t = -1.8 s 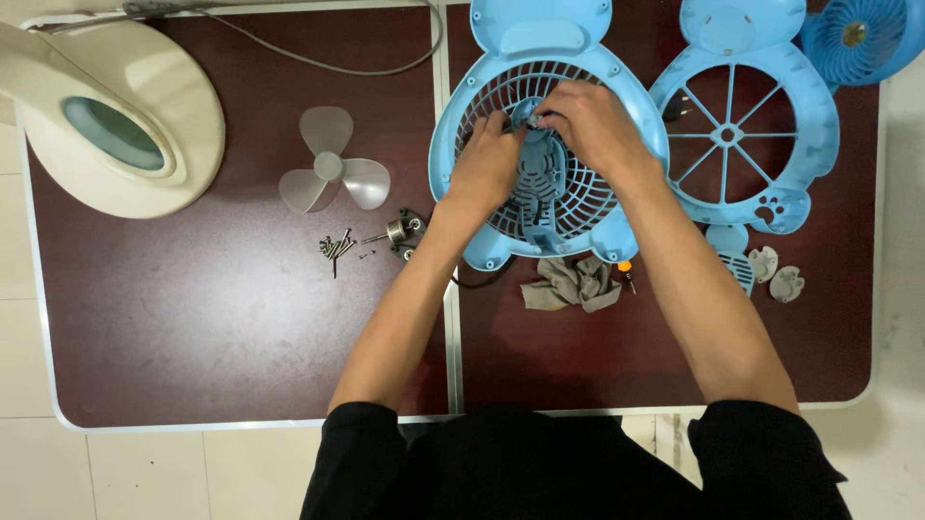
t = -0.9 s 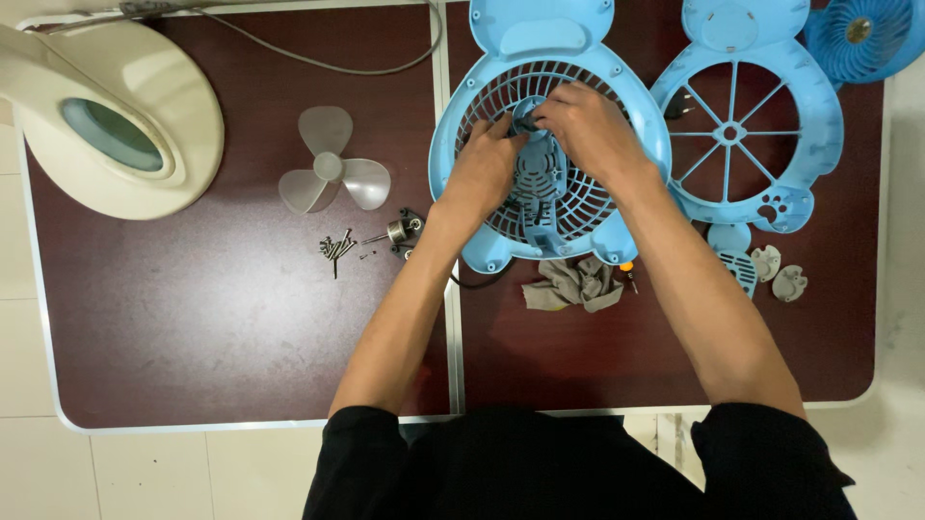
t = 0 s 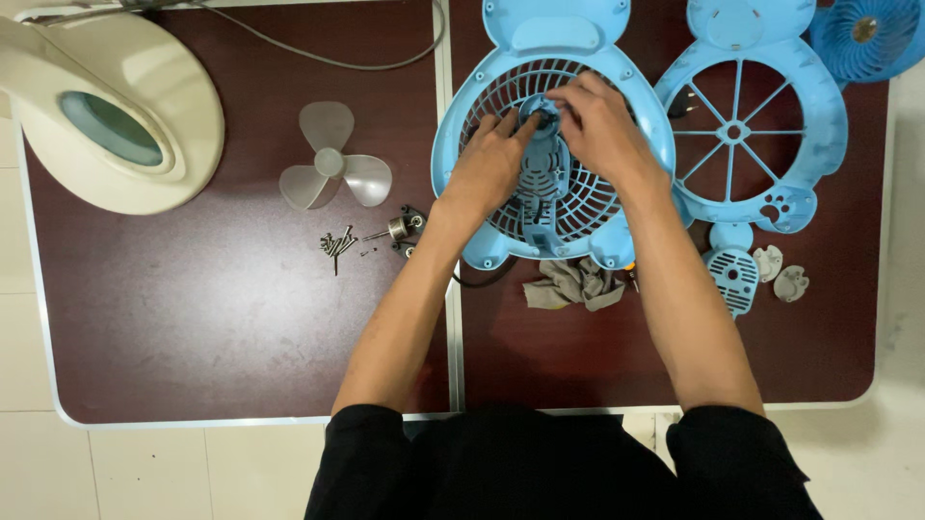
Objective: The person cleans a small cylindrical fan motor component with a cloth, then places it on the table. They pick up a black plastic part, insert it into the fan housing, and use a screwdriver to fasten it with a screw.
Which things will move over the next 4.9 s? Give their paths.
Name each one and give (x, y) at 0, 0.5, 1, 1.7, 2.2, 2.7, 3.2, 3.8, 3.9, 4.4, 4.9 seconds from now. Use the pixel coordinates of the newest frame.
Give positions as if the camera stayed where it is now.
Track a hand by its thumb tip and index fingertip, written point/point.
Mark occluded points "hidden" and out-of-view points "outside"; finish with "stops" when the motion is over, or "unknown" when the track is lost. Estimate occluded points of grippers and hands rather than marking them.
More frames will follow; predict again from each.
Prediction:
left hand: (505, 158)/(535, 110) (502, 157)/(533, 112) (508, 155)/(534, 114) (504, 157)/(530, 114) (508, 158)/(534, 117) (509, 158)/(532, 115) (519, 166)/(532, 114) (509, 156)/(529, 113) (510, 158)/(529, 113) (521, 154)/(527, 123) (523, 160)/(538, 122)
right hand: (561, 111)/(550, 94) (565, 118)/(548, 108) (568, 128)/(546, 116) (564, 133)/(559, 117) (570, 130)/(548, 118) (572, 129)/(542, 117) (566, 128)/(551, 116) (564, 133)/(545, 119) (564, 127)/(549, 119) (566, 120)/(542, 104) (569, 125)/(540, 109)

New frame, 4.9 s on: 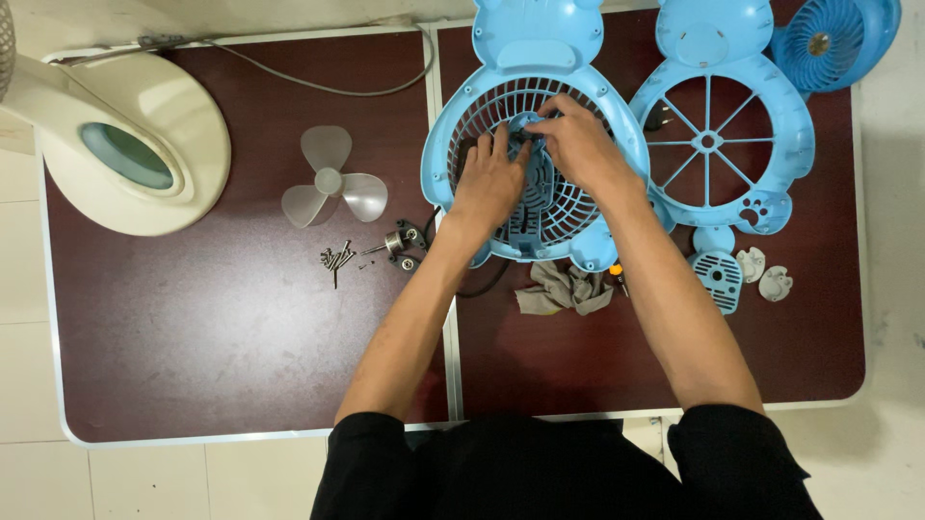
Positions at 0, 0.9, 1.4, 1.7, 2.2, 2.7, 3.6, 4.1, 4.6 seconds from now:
left hand: (514, 174)/(526, 139) (510, 171)/(526, 136) (516, 172)/(518, 147) (521, 177)/(516, 154) (520, 176)/(518, 146) (518, 199)/(524, 194) (369, 279)/(363, 273) (374, 274)/(366, 261) (381, 263)/(375, 257)
right hand: (554, 140)/(526, 127) (553, 136)/(526, 127) (547, 134)/(527, 125) (536, 135)/(528, 123) (540, 135)/(527, 114) (552, 132)/(547, 112) (422, 257)/(410, 245) (423, 256)/(413, 246) (527, 235)/(524, 225)

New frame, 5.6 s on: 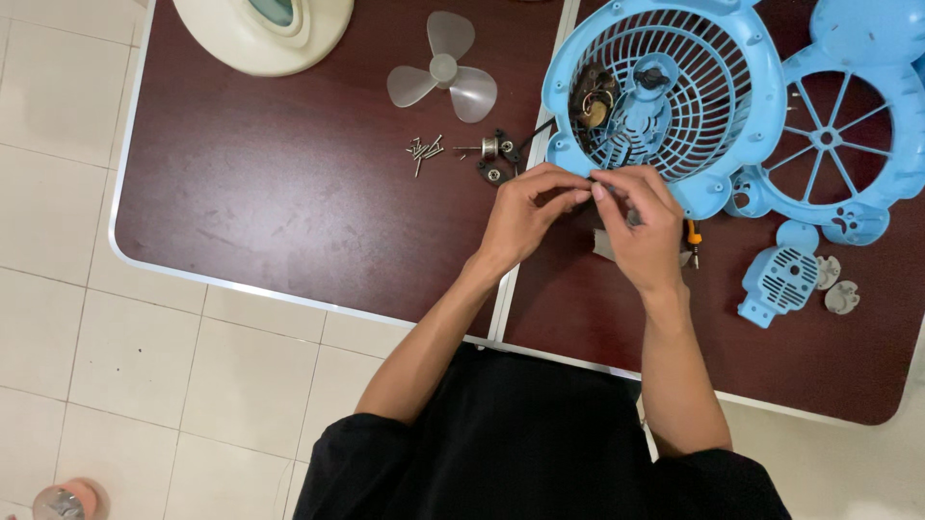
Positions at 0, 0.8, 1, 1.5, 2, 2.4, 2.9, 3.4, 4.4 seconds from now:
orange and black screwdriver: (692, 234) (692, 234) (721, 231) (830, 222) (753, 186) (781, 226) (744, 229) (720, 210) (708, 204)
tiny metal screw: (593, 183) hidden hidden hidden hidden (639, 193) (620, 181) (605, 175) (600, 171)
left hand: (582, 197)/(587, 183) (632, 201)/(640, 193) (630, 201)/(635, 193) (624, 180)/(632, 175) (622, 176)/(631, 170) (641, 192)/(653, 184) (630, 180)/(638, 173) (618, 174)/(628, 165) (607, 164)/(627, 163)
right hand: (596, 189)/(596, 172) (694, 231)/(721, 220) (678, 226)/(704, 211) (791, 233)/(876, 220) (728, 195)/(821, 178) (764, 224)/(870, 244) (720, 228)/(809, 251) (699, 205)/(744, 201) (695, 203)/(727, 194)

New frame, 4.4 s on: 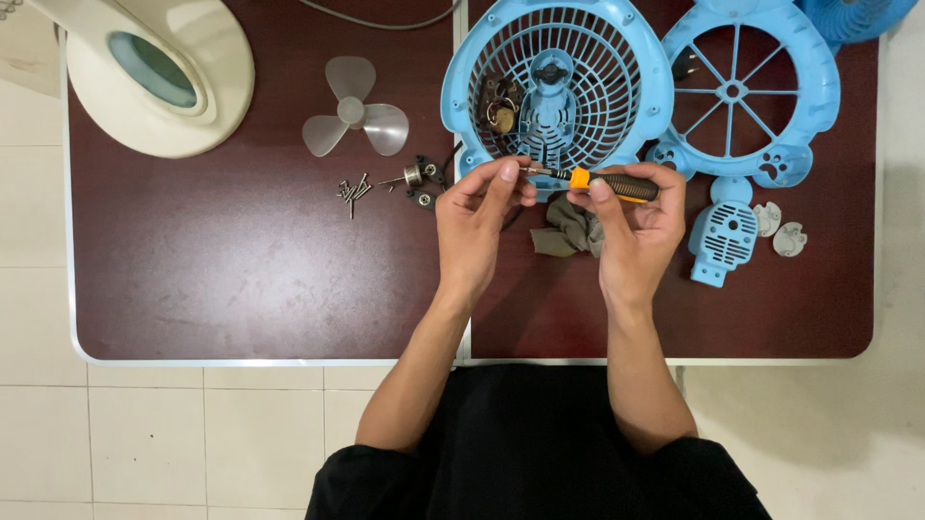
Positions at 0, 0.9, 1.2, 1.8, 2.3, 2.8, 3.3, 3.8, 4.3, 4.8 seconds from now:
blue bear-shaped fan housing with grille: (556, 87) (556, 87) (555, 94) (553, 92) (542, 104) (548, 116) (539, 110) stops
orange and black screwdriver: (610, 183) (664, 156) (683, 145) (651, 112) (635, 133) (635, 139) (598, 97) (571, 91) (556, 92) (553, 91)
tiny metal screw: (522, 169) (578, 136) (611, 124) (575, 98) (563, 128) (575, 133) (533, 104) hidden hidden hidden
left hand: (509, 167)/(530, 161) (533, 178)/(530, 153) (516, 208)/(538, 179) (515, 216)/(553, 191) (538, 199)/(535, 172) (466, 151)/(465, 104) (467, 158)/(481, 129) (469, 161)/(486, 138) stops
right hand: (599, 185)/(627, 169) (659, 155)/(689, 142) (681, 143)/(710, 132) (647, 109)/(668, 99) (631, 129)/(649, 119) (632, 134)/(651, 125) (590, 92)/(609, 82) (559, 95)/(579, 78) (545, 96)/(561, 74) (542, 98)/(556, 75)

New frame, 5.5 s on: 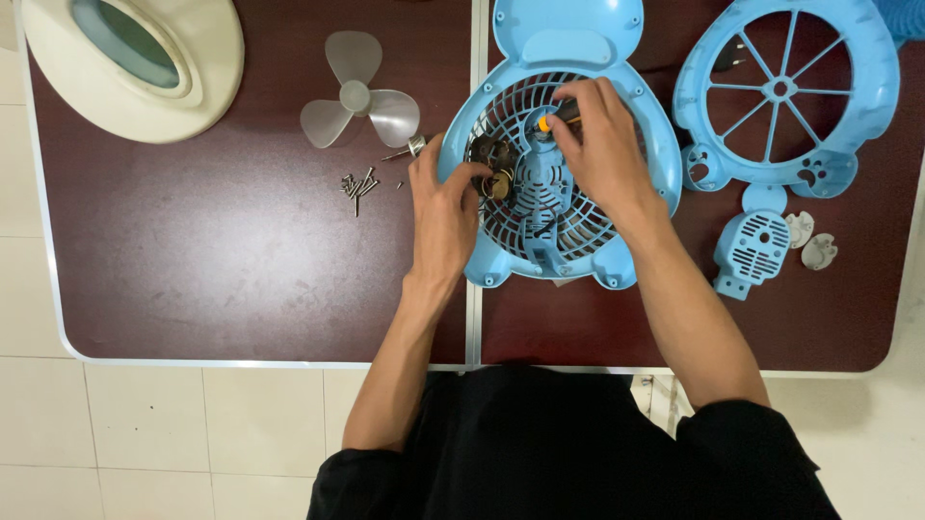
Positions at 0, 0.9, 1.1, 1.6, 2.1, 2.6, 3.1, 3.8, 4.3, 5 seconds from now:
orange and black screwdriver: (561, 116) (564, 115) (564, 116) (563, 114) (589, 109) (567, 127) (560, 134) stops
left hand: (467, 194)/(485, 171) (467, 195)/(482, 168) (473, 193)/(479, 161) (539, 199)/(556, 145) (544, 208)/(553, 147) (538, 211)/(546, 186) (540, 214)/(549, 190) (544, 210)/(553, 176) (544, 211)/(553, 183) (545, 207)/(553, 172)
right hand: (549, 120)/(561, 94) (556, 118)/(567, 97) (556, 117)/(568, 97) (555, 117)/(565, 97) (578, 104)/(594, 86) (549, 133)/(551, 113) (546, 148)/(554, 128) (547, 136)/(548, 125) stops

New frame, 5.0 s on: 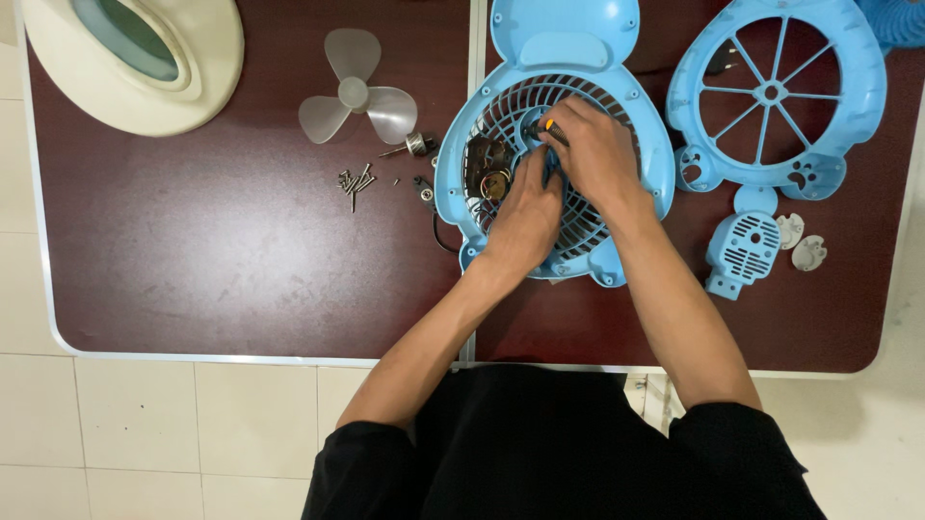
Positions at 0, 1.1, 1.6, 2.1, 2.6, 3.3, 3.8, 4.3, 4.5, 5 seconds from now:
orange and black screwdriver: (554, 130) (595, 110) (572, 131) (568, 137) (568, 137) (562, 145) (562, 140) stops
left hand: (543, 205)/(552, 171) (540, 202)/(543, 186) (539, 203)/(544, 179) (536, 201)/(543, 177) (538, 199)/(544, 177) (539, 202)/(545, 181) (531, 198)/(542, 166) (527, 184)/(534, 133) stops
right hand: (543, 137)/(546, 126) (573, 101)/(578, 89) (566, 141)/(561, 114) (564, 151)/(557, 122) (563, 151)/(556, 123) (560, 161)/(544, 129) (557, 155)/(543, 128) stops

